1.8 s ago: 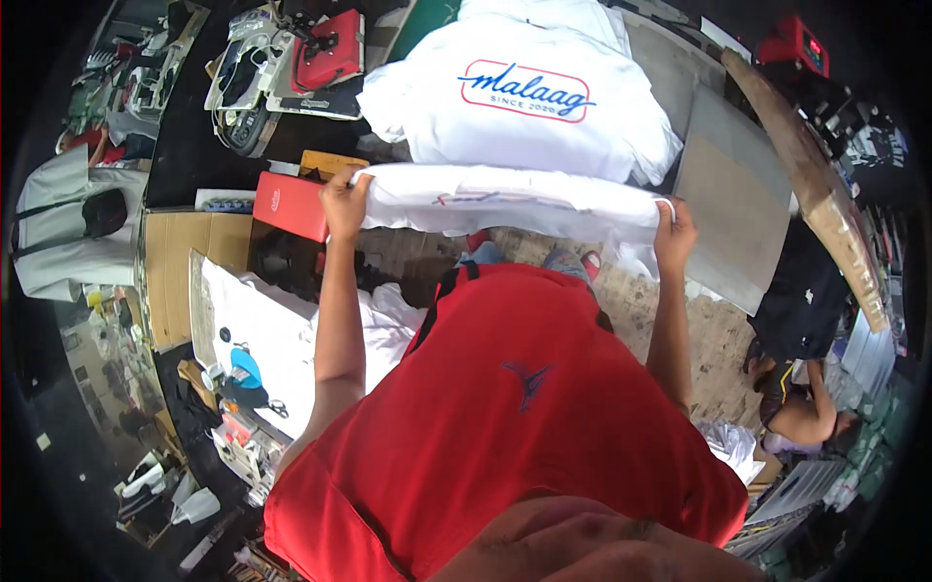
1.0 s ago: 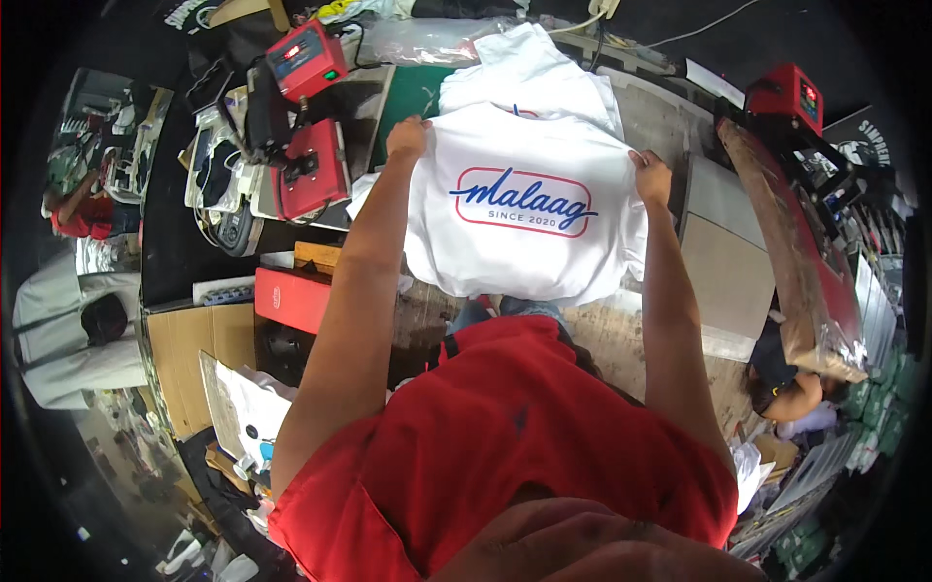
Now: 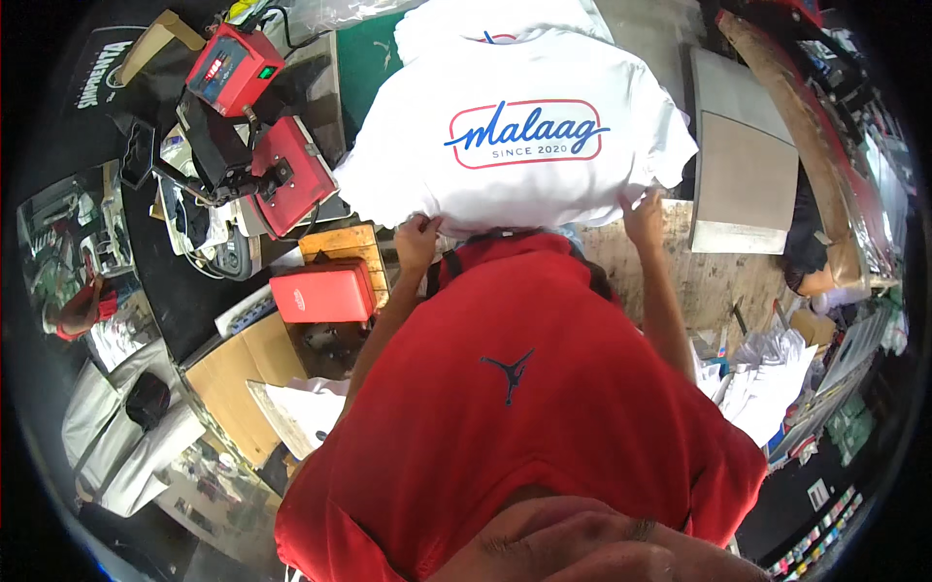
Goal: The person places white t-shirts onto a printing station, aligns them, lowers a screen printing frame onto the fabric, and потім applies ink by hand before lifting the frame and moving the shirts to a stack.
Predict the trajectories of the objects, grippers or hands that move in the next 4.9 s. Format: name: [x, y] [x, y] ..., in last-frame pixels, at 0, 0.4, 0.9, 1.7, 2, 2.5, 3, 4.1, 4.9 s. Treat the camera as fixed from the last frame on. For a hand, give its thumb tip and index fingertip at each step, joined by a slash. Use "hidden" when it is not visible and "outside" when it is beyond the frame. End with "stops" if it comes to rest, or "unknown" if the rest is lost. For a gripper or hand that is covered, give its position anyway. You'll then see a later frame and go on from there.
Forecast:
white t-shirt with Malaag logo: [524, 145] [518, 149] [580, 169] stops
white t-shirt with Malaag logo: hidden hidden [647, 424] [665, 423] [734, 425] [750, 328] [786, 288] [786, 273] [750, 222]
left hand: [439, 219]/[430, 229] [450, 229]/[427, 241] [531, 85]/[524, 46] [664, 263]/[663, 259] [719, 400]/[739, 387] [751, 316]/[749, 316] [733, 224]/[748, 216] [701, 234]/[699, 230] [679, 181]/[672, 175]
right hand: [625, 195]/[645, 189] [636, 206]/[643, 209] [647, 370]/[643, 370] [667, 456]/[664, 453] [746, 397]/[740, 394] [731, 314]/[742, 303] [784, 286]/[790, 279] [825, 254]/[824, 248] [776, 188]/[778, 176]

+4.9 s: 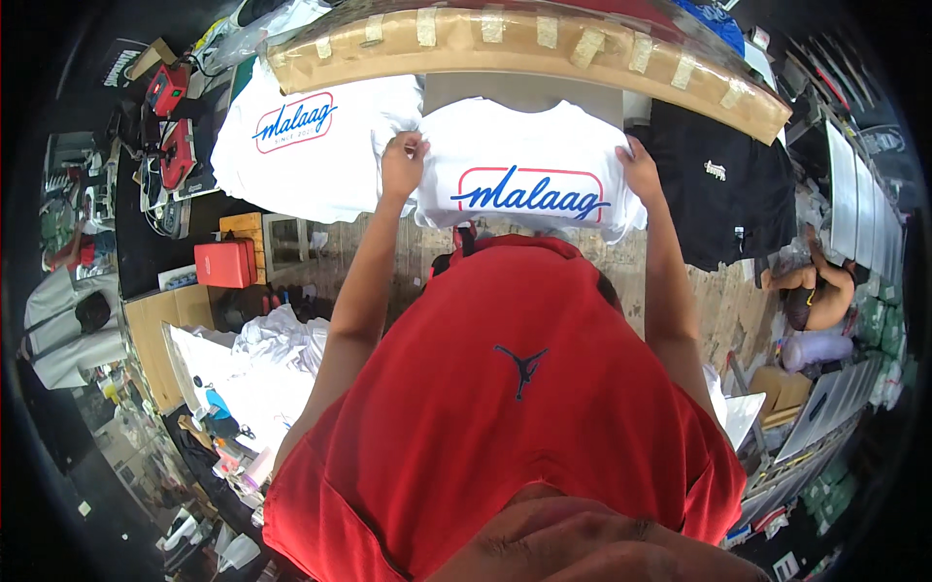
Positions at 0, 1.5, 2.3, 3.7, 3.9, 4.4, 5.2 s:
white t-shirt with Malaag logo: [527, 172] [523, 172] [523, 172] [525, 175] [523, 174] [519, 178] [516, 216]
left hand: [426, 141]/[419, 137] [389, 108]/[385, 98] [410, 123]/[405, 114] [428, 124]/[418, 106] [417, 121]/[413, 117] [398, 132]/[395, 125] [370, 224]/[368, 219]
right hand: [615, 146]/[627, 137] [655, 134]/[670, 135] [625, 143]/[627, 139] [632, 140]/[636, 136] [632, 136]/[634, 126] [632, 150]/[641, 141] [661, 240]/[659, 238]

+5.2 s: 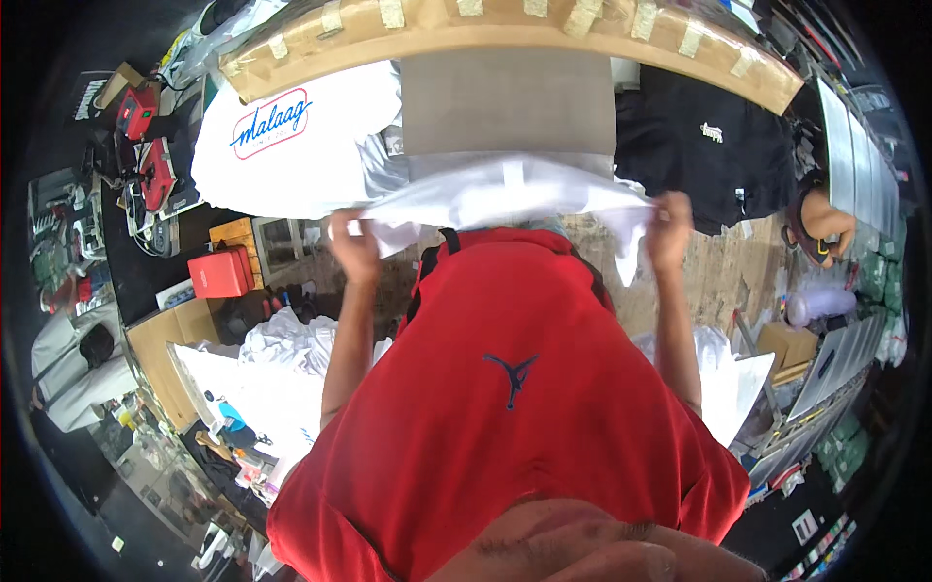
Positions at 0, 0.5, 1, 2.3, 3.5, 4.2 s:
white t-shirt with Malaag logo: [510, 196] [515, 192] [512, 166] [504, 138] [507, 134] [511, 105]
left hand: [360, 220]/[357, 215] [335, 206]/[331, 198] [300, 146]/[299, 135] [485, 76]/[481, 62] [497, 80]/[474, 59] [388, 134]/[403, 132]
right hand: [661, 207]/[660, 205] [697, 186]/[702, 175] [705, 133]/[708, 121] [517, 58]/[527, 35] [527, 84]/[540, 65] [438, 124]/[430, 99]

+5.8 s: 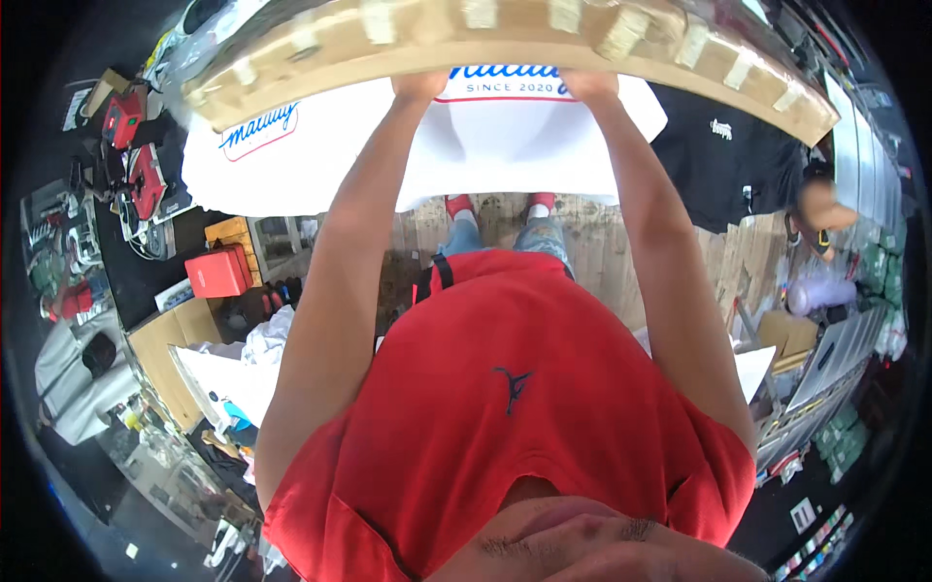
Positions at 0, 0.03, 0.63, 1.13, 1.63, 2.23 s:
left hand: [466, 53]/[453, 39] [468, 51]/[456, 39] [463, 92]/[423, 60] [379, 138]/[396, 143] [385, 152]/[389, 156] [459, 124]/[456, 105]
right hand: [542, 55]/[553, 41] [542, 55]/[552, 44] [583, 82]/[615, 63] [625, 105]/[594, 110] [622, 106]/[615, 103] [677, 148]/[680, 158]

